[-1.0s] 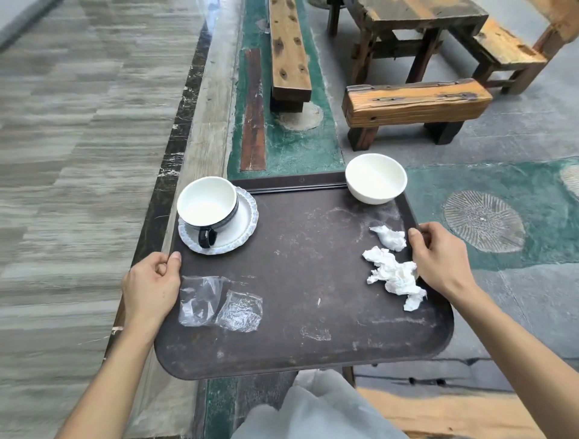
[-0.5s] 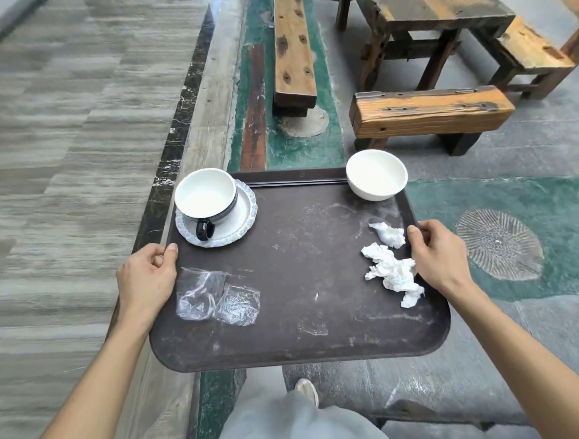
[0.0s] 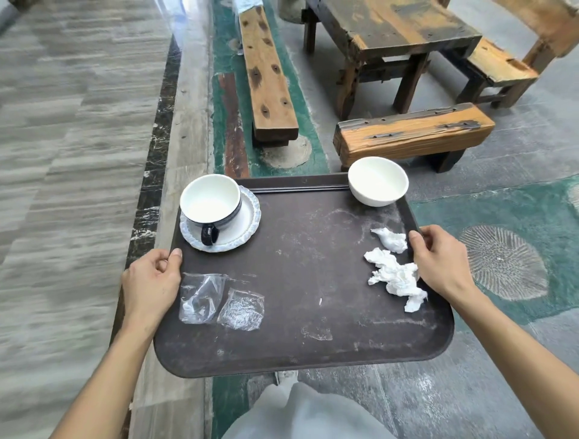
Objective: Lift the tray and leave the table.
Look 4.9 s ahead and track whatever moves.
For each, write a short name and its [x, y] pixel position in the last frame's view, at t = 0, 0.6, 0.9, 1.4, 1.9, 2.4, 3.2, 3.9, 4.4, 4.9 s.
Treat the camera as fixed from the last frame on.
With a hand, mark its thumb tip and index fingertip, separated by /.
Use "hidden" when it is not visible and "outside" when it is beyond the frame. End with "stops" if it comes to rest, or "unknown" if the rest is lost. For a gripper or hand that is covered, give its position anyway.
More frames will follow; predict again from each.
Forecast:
dark brown serving tray with dishes: [303, 273] [310, 179] [325, 141] [329, 101] [316, 59] [328, 40] [354, 21] outside outside outside
left hand: [177, 248]/[174, 269] [215, 158]/[213, 173] [239, 127]/[239, 139] [254, 87]/[253, 98] [254, 41]/[252, 51] [271, 25]/[270, 33] [303, 8]/[300, 18] outside outside outside
right hand: [415, 231]/[414, 239] [398, 150]/[398, 159] [401, 113]/[400, 121] [396, 78]/[396, 86] [380, 45]/[380, 55] [385, 27]/[385, 37] [403, 8]/[403, 16] outside outside outside

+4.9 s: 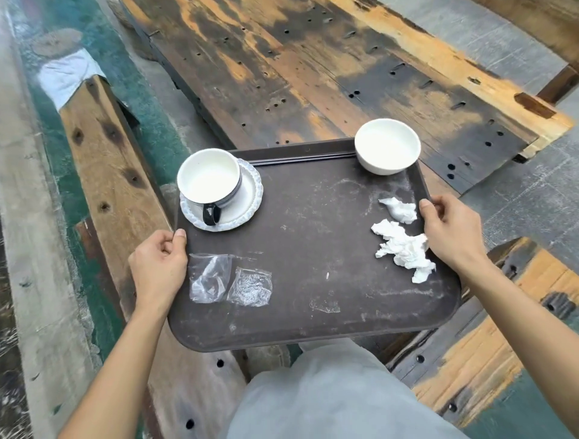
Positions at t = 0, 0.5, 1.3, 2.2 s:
dark brown serving tray with dishes: [313, 242] [319, 175] [325, 148] [328, 156]
left hand: [179, 230]/[182, 247] [214, 148]/[215, 162] [280, 105]/[271, 110] [291, 111]/[283, 122]
right hand: [426, 200]/[423, 208] [426, 158]/[421, 163] [391, 185]/[390, 191] [382, 194]/[376, 202]

